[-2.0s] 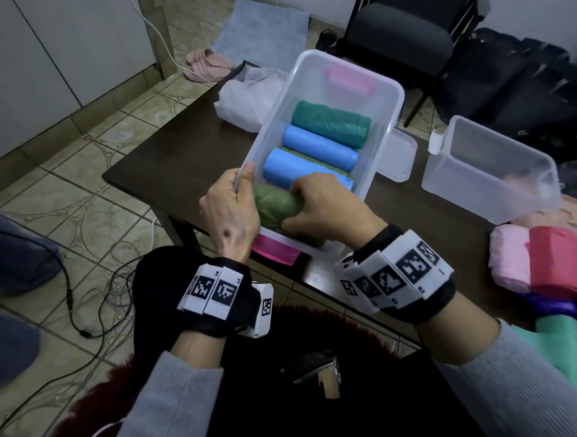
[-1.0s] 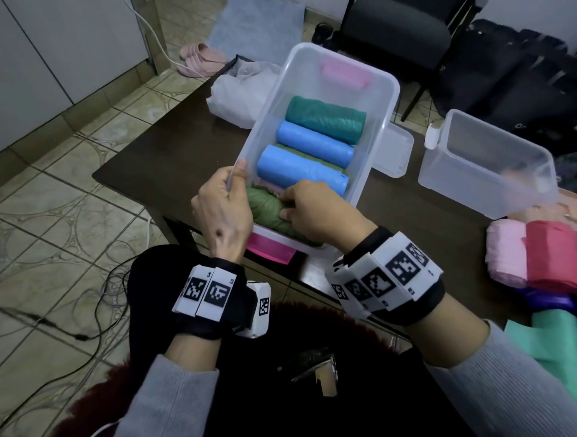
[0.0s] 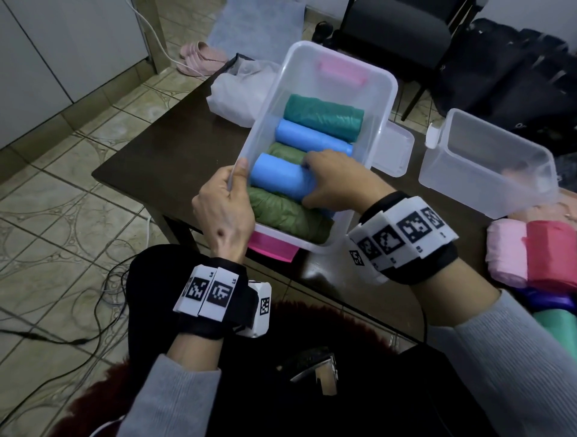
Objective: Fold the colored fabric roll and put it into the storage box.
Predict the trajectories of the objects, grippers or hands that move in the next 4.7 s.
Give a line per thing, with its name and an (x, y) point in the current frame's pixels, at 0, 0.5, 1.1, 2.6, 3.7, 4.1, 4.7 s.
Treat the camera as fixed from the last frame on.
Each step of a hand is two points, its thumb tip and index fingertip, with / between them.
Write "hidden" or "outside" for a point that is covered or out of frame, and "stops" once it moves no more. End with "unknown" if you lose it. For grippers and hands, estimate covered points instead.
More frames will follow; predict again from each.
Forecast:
clear storage box with pink latches: (314, 147) (313, 148) (316, 157) (299, 163) stops
coral red roll: (551, 255) (551, 255) (551, 255) (568, 257) (544, 231) (443, 252) (450, 247)
left hand: (238, 154)/(248, 173) (241, 151)/(249, 171) (254, 140)/(255, 173) (420, 289)/(409, 254) (425, 293)/(406, 258) (425, 292)/(402, 253) (421, 230)/(415, 245)
right hand: (307, 194)/(305, 173) (291, 175)/(290, 152) (355, 161)/(343, 163) (548, 242)/outside (511, 231)/(534, 232) (433, 271)/(443, 240) (439, 245)/(426, 243)

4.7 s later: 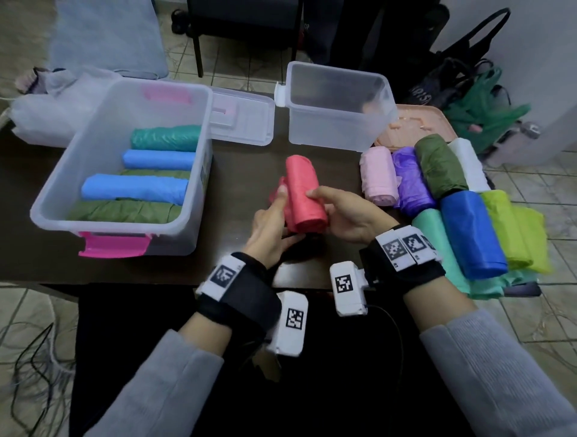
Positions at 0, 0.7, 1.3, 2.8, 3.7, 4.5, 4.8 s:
coral red roll: (304, 194) (290, 217) (290, 224) (288, 207) (290, 222) (286, 207) (287, 209)
left hand: (284, 187)/(292, 203) (285, 185)/(275, 159) (293, 210)/(299, 191) (282, 206)/(280, 218) (278, 207)/(282, 209) (276, 193)/(276, 192) (276, 196)/(277, 195)
right hand: (304, 195)/(297, 198) (313, 227)/(296, 208) (303, 256)/(289, 217) (291, 222)/(297, 207) (289, 220)/(294, 227) (286, 221)/(292, 202) (273, 235)/(288, 186)

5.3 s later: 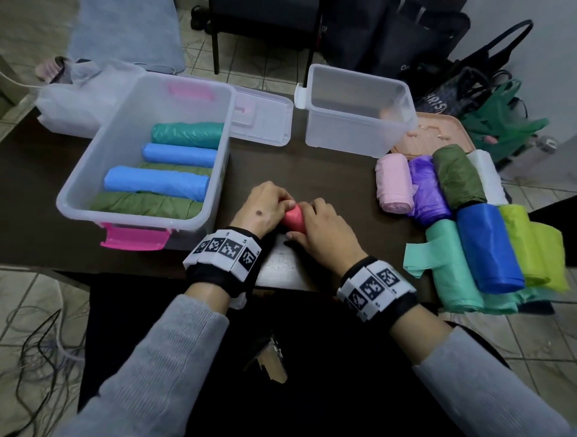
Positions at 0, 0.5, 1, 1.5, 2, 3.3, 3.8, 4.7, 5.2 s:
coral red roll: (295, 219) (307, 206) (159, 100) (164, 159) (153, 161) (170, 162) stops
light pink roll: (394, 183) (394, 183) (394, 183) (394, 183) (394, 183) (395, 178) (332, 194) (317, 217) (322, 233)
left hand: (292, 199)/(295, 202) (303, 162)/(306, 126) (64, 165)/(78, 160) (63, 163)/(84, 194) (61, 161)/(77, 197) (311, 236)/(294, 205) (310, 239)/(297, 212) (299, 203)/(290, 211) (331, 173)/(323, 163)
right hand: (284, 230)/(298, 202) (293, 200)/(302, 209) (160, 94)/(170, 82) (146, 144)/(172, 153) (132, 148)/(164, 146) (389, 183)/(412, 178) (348, 207)/(345, 179) (320, 244)/(317, 216) (321, 279)/(313, 248)

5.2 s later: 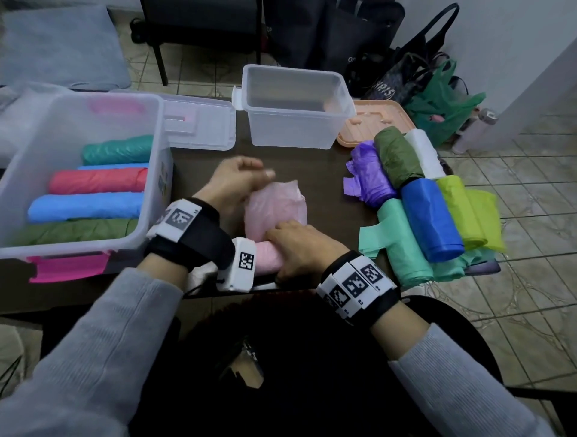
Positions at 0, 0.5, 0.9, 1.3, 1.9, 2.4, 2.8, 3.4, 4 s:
light pink roll: (272, 230) (269, 241) (261, 239) (263, 241) (268, 224) (264, 215) (267, 220) (266, 223) (258, 227)
left hand: (272, 169)/(263, 161) (272, 223)/(283, 207) (271, 223)/(281, 202) (271, 223)/(280, 196) (260, 225)/(263, 220) (256, 205)/(259, 206) (258, 205)/(260, 207) (257, 205)/(259, 209) (255, 195)/(253, 180)
right hand: (277, 275)/(267, 246) (274, 273)/(260, 237) (268, 266)/(258, 243) (264, 275)/(265, 242) (261, 237)/(265, 226) (270, 235)/(268, 208) (267, 225)/(274, 210) (253, 250)/(271, 218) (244, 244)/(264, 228)

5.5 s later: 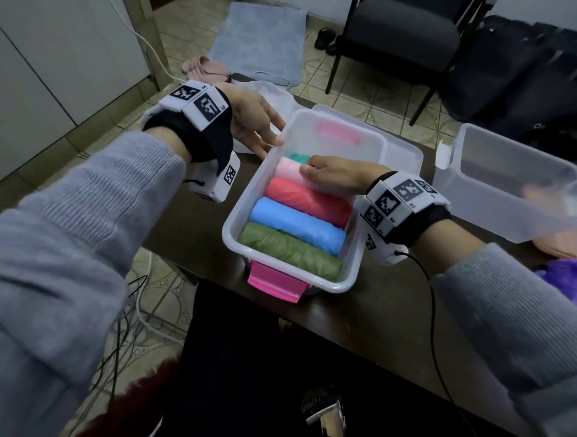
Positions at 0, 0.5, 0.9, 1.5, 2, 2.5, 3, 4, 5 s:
clear storage box with pink latches: (305, 202) (307, 203) (310, 206) (341, 232) stops
light pink roll: (302, 175) (295, 173) (327, 186) stops
olive green roll: outside outside outside outside outside outside (534, 240) (437, 280) (426, 292)
left hand: (277, 144)/(286, 133) (277, 144)/(288, 136) (279, 147)/(286, 136) (427, 180)/(417, 138) (458, 335)/(443, 290) (446, 335)/(434, 288) (445, 335)/(433, 289) (419, 268)/(395, 256) (454, 290)/(463, 276)
right hand: (303, 166)/(308, 180) (296, 158)/(301, 143) (365, 176)/(389, 146) (453, 207)/(458, 202) outside outside (544, 281)/outside (433, 334)/(435, 287) (428, 362)/(428, 315)

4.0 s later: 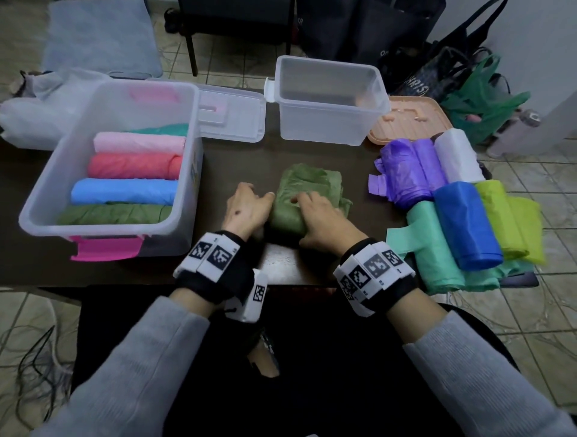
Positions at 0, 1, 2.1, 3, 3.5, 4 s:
olive green roll: (305, 198) (300, 212) (299, 213) (298, 198) (304, 207) (303, 200)
left hand: (270, 191)/(256, 190) (306, 198)/(314, 184) (300, 211)/(309, 182) (291, 232)/(294, 204) (288, 228)/(294, 206) (293, 212)/(295, 195)
right hand: (301, 240)/(293, 202) (300, 262)/(293, 227) (296, 247)/(294, 219) (293, 221)/(302, 205) (297, 233)/(301, 218) (299, 221)/(305, 203)

